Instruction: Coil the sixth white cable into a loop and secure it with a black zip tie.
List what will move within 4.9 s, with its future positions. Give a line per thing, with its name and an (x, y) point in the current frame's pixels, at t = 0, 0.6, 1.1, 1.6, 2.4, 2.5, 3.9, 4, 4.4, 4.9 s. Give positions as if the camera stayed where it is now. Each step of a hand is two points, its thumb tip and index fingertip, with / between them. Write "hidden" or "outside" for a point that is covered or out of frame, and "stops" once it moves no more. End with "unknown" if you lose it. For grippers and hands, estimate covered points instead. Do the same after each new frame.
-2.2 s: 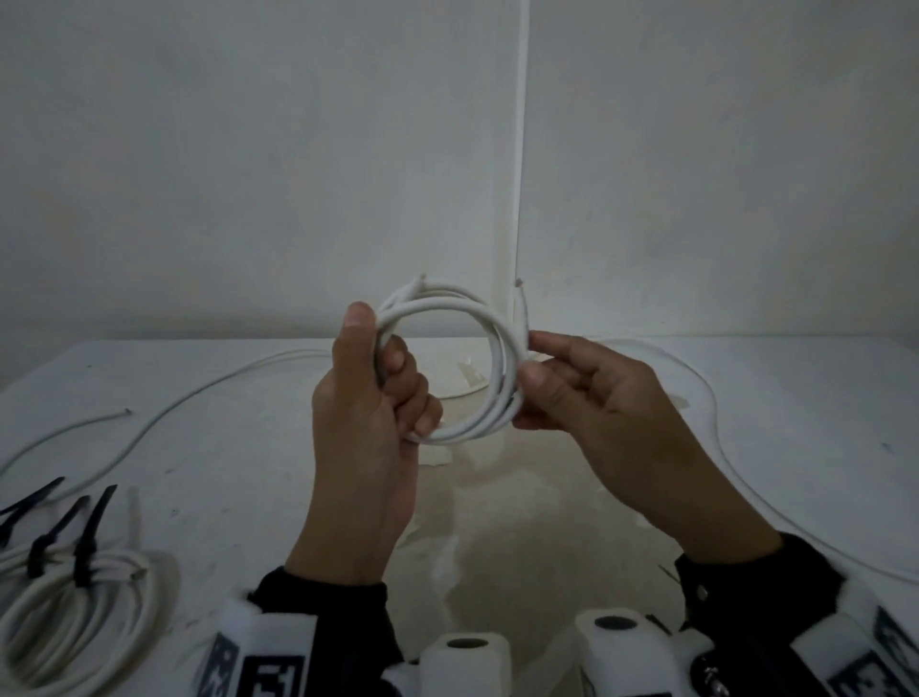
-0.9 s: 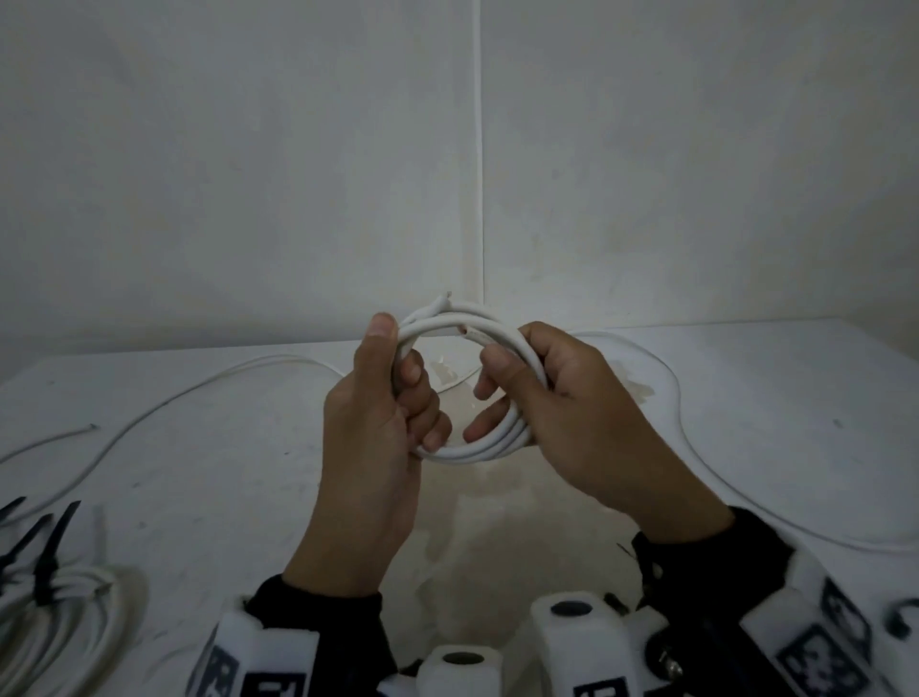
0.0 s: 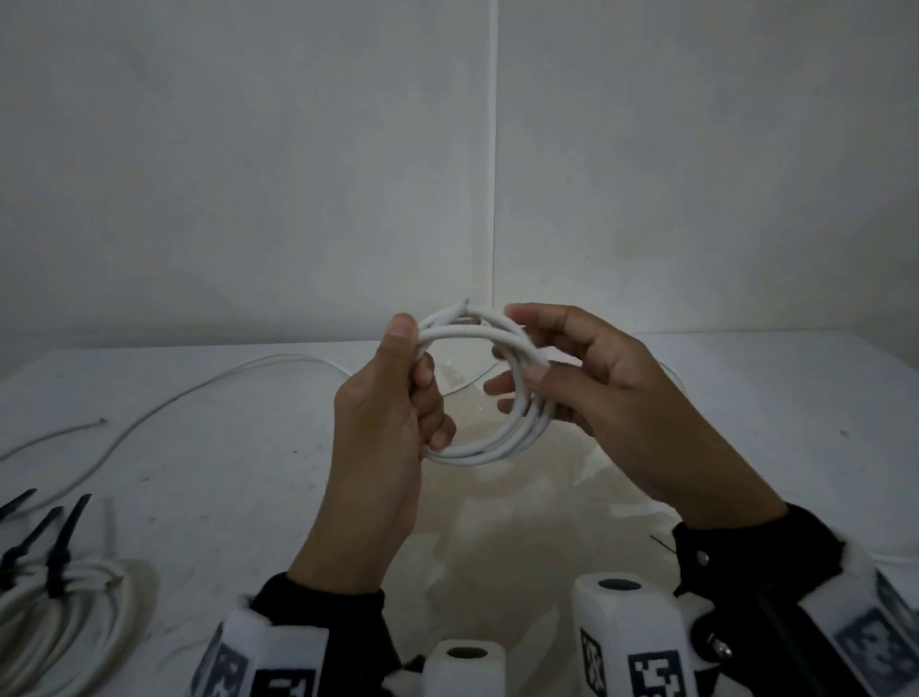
white cable: (481, 382) (489, 426) (492, 423) (515, 442) (678, 551) (667, 544) (512, 424) (521, 426) (504, 407) (512, 418)
black zip tie: hidden hidden hidden outside hidden hidden (540, 455) (547, 448) (545, 441) (535, 430)
left hand: (407, 314)/(432, 382) (455, 331)/(461, 407) (452, 335)/(474, 409) (472, 343)/(488, 418) (645, 420)/(649, 515) (631, 415)/(636, 505) (481, 358)/(497, 431) (508, 369)/(509, 438) (472, 367)/(498, 407) (485, 352)/(503, 366)
right hand: (510, 356)/(495, 316) (486, 356)/(464, 296) (502, 349)/(469, 317) (567, 374)/(546, 327) outside outside (533, 409)/(567, 413) (539, 408)/(577, 415) (531, 410)/(575, 417) (512, 393)/(566, 406)

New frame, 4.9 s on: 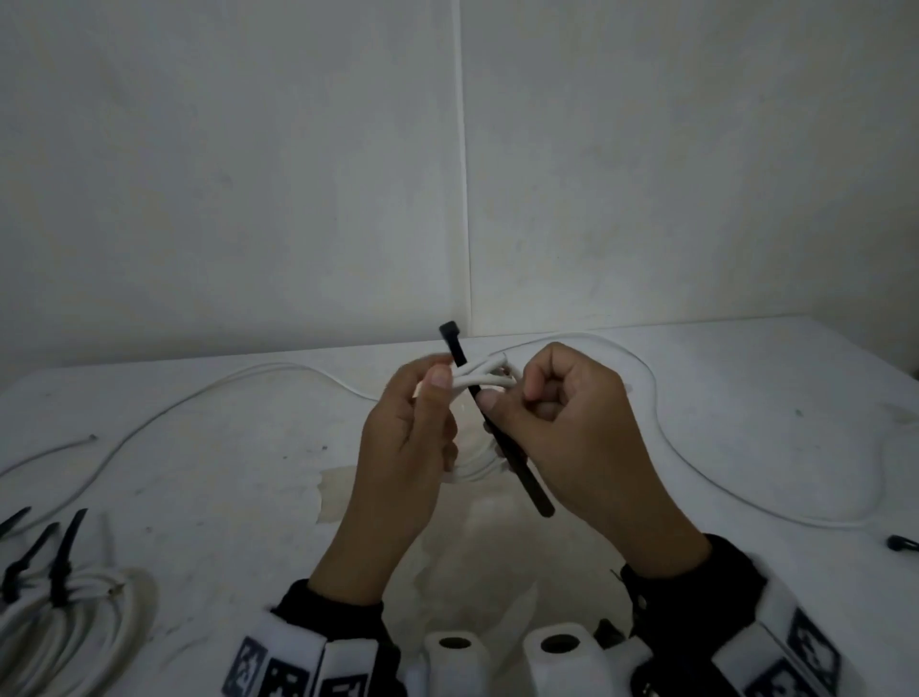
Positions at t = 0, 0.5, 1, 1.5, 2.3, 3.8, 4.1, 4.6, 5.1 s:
white cable: (481, 414) (464, 414) (477, 424) (477, 428) (488, 433) (517, 480) (534, 491) (504, 449) (493, 425)
black zip tie: (494, 424) (447, 378) (464, 377) (457, 375) (463, 371) (533, 354) (541, 354) (494, 328) (450, 316)
left hand: (453, 355)/(472, 367) (406, 348)/(448, 355) (426, 357)/(470, 363) (428, 353)/(474, 359) (464, 367)/(497, 367) (531, 404)/(542, 422) (547, 413)/(555, 425) (500, 368)/(516, 393) (452, 407)/(474, 375)
right hand: (481, 391)/(527, 400) (469, 419)/(442, 399) (477, 383)/(485, 420) (472, 388)/(490, 419) (462, 389)/(479, 402) (516, 370)/(527, 380) (527, 348)/(530, 371) (525, 344)/(504, 359) (516, 354)/(491, 373)

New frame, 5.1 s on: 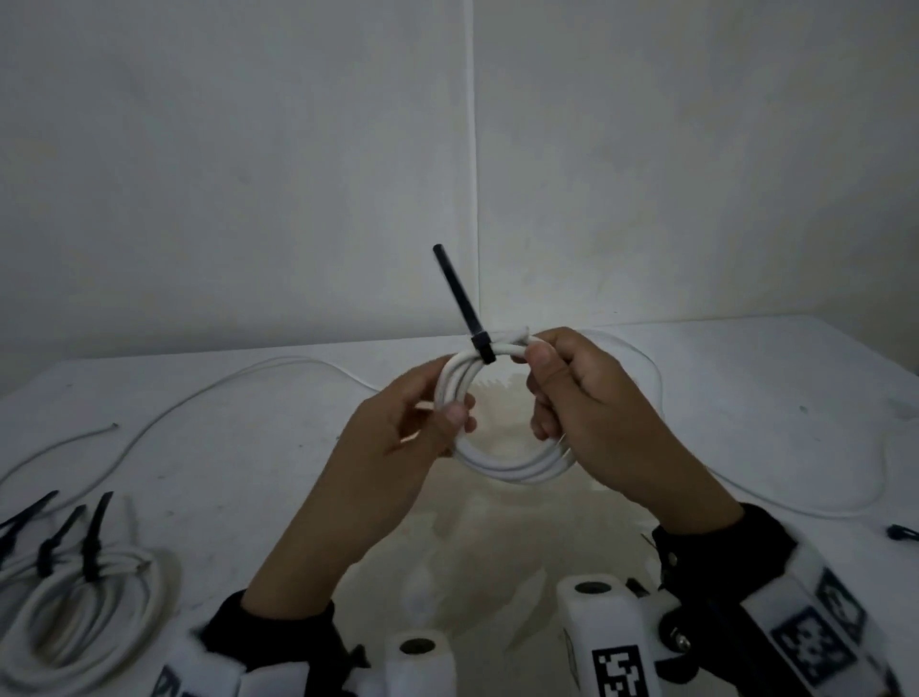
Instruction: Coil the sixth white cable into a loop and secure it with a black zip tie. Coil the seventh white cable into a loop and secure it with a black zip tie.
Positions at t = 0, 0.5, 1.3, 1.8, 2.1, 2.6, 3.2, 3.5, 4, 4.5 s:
white cable: (505, 410) (375, 500) (142, 632) (129, 641) stops
black zip tie: (465, 306) (345, 369) (153, 538) (167, 527) stops
white cable: (373, 388) (373, 388) (373, 388) (373, 388) (373, 388) (278, 360) (407, 266) (464, 271) (365, 268) (396, 228)
left hand: (467, 392)/(488, 362) (339, 463)/(337, 433) (133, 578)/(94, 588) (106, 527)/(89, 544) (84, 435)/(64, 453) (304, 383)/(303, 316) (286, 359)/(292, 365) (247, 344)/(254, 363) (256, 333)/(258, 347) (181, 322)/(185, 365)
right hand: (529, 342)/(504, 361) (396, 413)/(379, 370) (295, 483)/(326, 438) (329, 465)/(360, 417) (341, 426)/(367, 389) (337, 371)/(351, 366) (496, 278)/(504, 300) (570, 299)/(565, 289) (448, 269)/(463, 283) (531, 242)/(528, 254)

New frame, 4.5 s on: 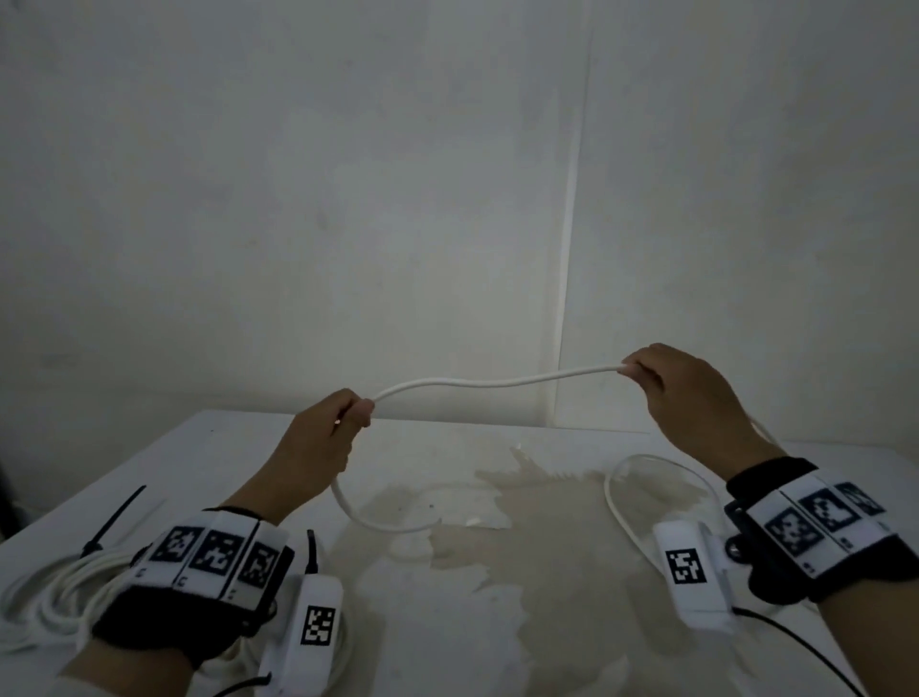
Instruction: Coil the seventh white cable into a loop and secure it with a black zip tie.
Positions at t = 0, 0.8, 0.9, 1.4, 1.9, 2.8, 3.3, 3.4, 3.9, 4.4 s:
white cable: (589, 371) (521, 461) (502, 467) (435, 465) (472, 459) (476, 466) (481, 462) (486, 460) (488, 460) (511, 452)
left hand: (363, 396)/(362, 428) (348, 360)/(381, 367) (362, 357)/(397, 357) (418, 401)/(432, 439) (449, 401)/(479, 439) (454, 404)/(477, 442) (461, 411)/(484, 428) (467, 416)/(487, 429) (426, 420)/(448, 447) (462, 447)/(476, 462)
right hand: (625, 364)/(620, 371) (567, 478)/(551, 484) (531, 485)/(518, 490) (454, 428)/(457, 441) (505, 374)/(506, 409) (515, 400)/(499, 436) (517, 400)/(497, 429) (509, 401)/(497, 435) (515, 414)/(509, 447) (546, 405)/(535, 432)

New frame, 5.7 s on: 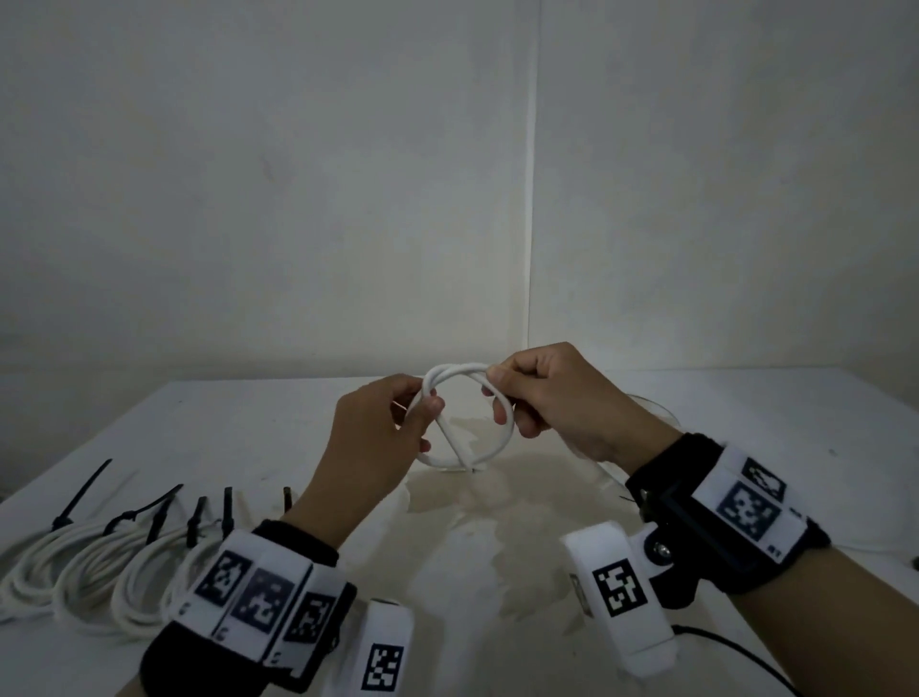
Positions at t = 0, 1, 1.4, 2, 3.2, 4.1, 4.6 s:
white cable: (462, 417) (476, 415) (486, 411) (473, 383) (404, 384) (457, 429) (450, 408)
left hand: (434, 388)/(438, 395) (431, 381)/(439, 417) (426, 379)/(455, 424) (418, 347)/(440, 374) (381, 362)/(406, 400) (432, 368)/(442, 420) (415, 358)/(427, 398)
right hand: (486, 367)/(482, 397) (503, 364)/(496, 388) (517, 359)/(508, 383) (522, 346)/(507, 364) (389, 417)/(401, 432) (438, 367)/(455, 396) (489, 343)/(479, 375)

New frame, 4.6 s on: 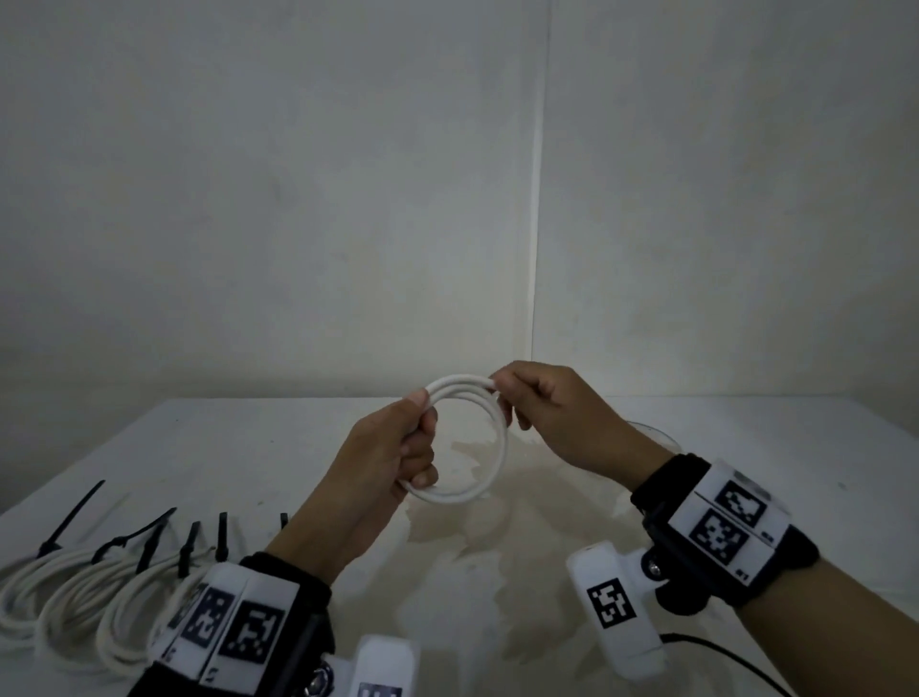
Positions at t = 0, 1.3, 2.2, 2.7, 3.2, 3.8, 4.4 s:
white cable: (457, 438) (398, 390) (445, 452) (450, 426) (454, 424) (303, 391) (376, 409)
left hand: (422, 386)/(434, 428) (382, 369)/(411, 399) (409, 393)/(422, 439) (398, 389)/(425, 418) (407, 376)/(425, 411) (245, 355)/(268, 383) (352, 373)/(376, 401)
right hand: (497, 372)/(486, 405) (426, 443)/(412, 447) (452, 368)/(453, 405) (479, 383)/(465, 400) (481, 381)/(465, 399) (482, 465)/(465, 443) (419, 489)/(417, 496)

